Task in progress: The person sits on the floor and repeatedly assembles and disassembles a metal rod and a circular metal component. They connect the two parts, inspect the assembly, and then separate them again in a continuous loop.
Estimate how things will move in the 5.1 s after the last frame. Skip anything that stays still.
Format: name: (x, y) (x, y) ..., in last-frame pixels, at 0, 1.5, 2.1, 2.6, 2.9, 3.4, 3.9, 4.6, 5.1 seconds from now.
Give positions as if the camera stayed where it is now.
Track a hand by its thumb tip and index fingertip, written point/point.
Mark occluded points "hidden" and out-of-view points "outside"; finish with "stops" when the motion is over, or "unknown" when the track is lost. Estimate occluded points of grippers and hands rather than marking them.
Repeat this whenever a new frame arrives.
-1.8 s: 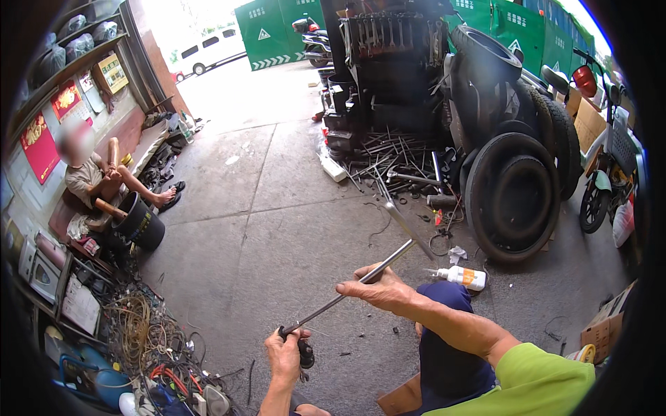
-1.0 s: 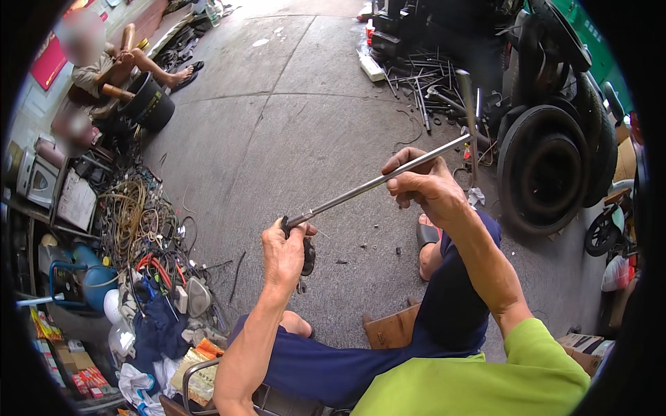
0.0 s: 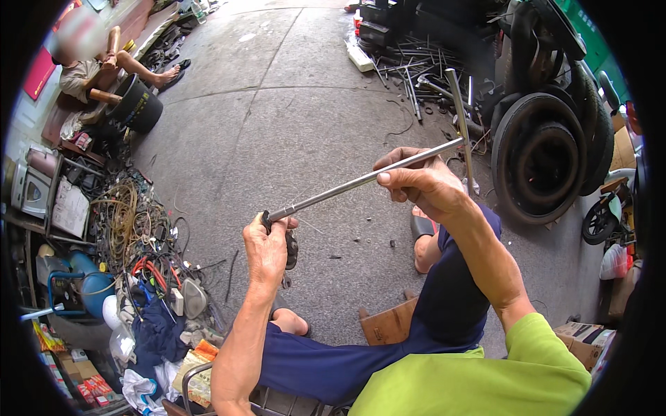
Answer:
black round metal pulley assembly: (290, 250) (293, 252) (294, 252) (301, 259) stops
left hand: (282, 212)/(291, 221) (287, 216)/(294, 222) (289, 217)/(293, 221) (297, 219)/(304, 227) (300, 228)/(306, 234) stops
right hand: (381, 173)/(377, 169) (384, 148)/(375, 166) (387, 151)/(371, 146) (394, 128)/(371, 151) (380, 142)/(389, 184) (375, 153)/(386, 180) (378, 149)/(375, 175) (374, 155)/(375, 177) (378, 148)/(393, 180)

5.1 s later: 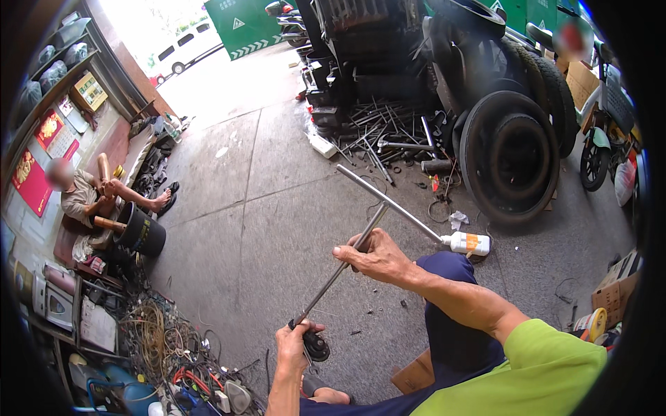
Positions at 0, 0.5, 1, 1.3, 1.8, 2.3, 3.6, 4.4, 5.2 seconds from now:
right hand: (336, 249)/(359, 267) (335, 257)/(353, 266) (334, 249)/(344, 261) (334, 250)/(353, 267) (338, 255)/(351, 267) (335, 241)/(348, 265) (333, 254)/(339, 262) (338, 248)/(356, 261) (344, 235)/(357, 254)

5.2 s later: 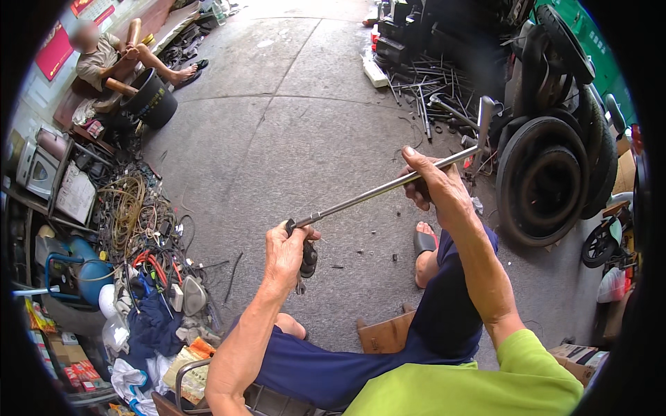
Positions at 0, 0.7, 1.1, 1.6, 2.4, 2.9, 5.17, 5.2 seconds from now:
metal T-handle socket wrench: (389, 186) (381, 187) (384, 182) (391, 183) (396, 182) (405, 178) (367, 211) (365, 216)
black round metal pulley assembly: (307, 258) (294, 250) (302, 253) (310, 259) (313, 264) (313, 261) (328, 269) (329, 270)
left hand: (305, 223)/(312, 228) (290, 218)/(298, 222) (299, 220)/(308, 227) (310, 224)/(319, 231) (314, 230)/(323, 236) (298, 223)/(314, 225) (341, 238)/(345, 239) (342, 240)/(346, 239)
right hand: (404, 153)/(405, 180) (397, 176)/(401, 181) (416, 146)/(405, 170) (423, 143)/(411, 168) (427, 140)/(419, 165) (423, 142)/(413, 168) (348, 226)/(346, 219) (346, 230)/(343, 224)

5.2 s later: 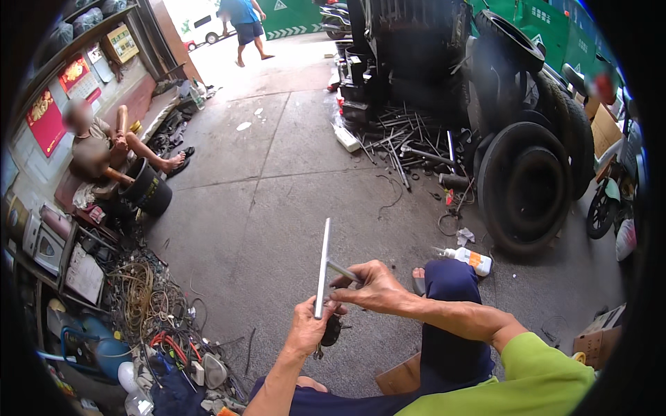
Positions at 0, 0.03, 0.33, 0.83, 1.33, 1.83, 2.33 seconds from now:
metal T-handle socket wrench: (352, 277) (351, 281) (339, 292) stops
right hand: (338, 292)/(336, 286) (337, 296)/(335, 291) (327, 306)/(328, 299) (328, 307)/(326, 298) (323, 305)/(332, 301) (320, 306)/(336, 303) (323, 306)/(329, 300)

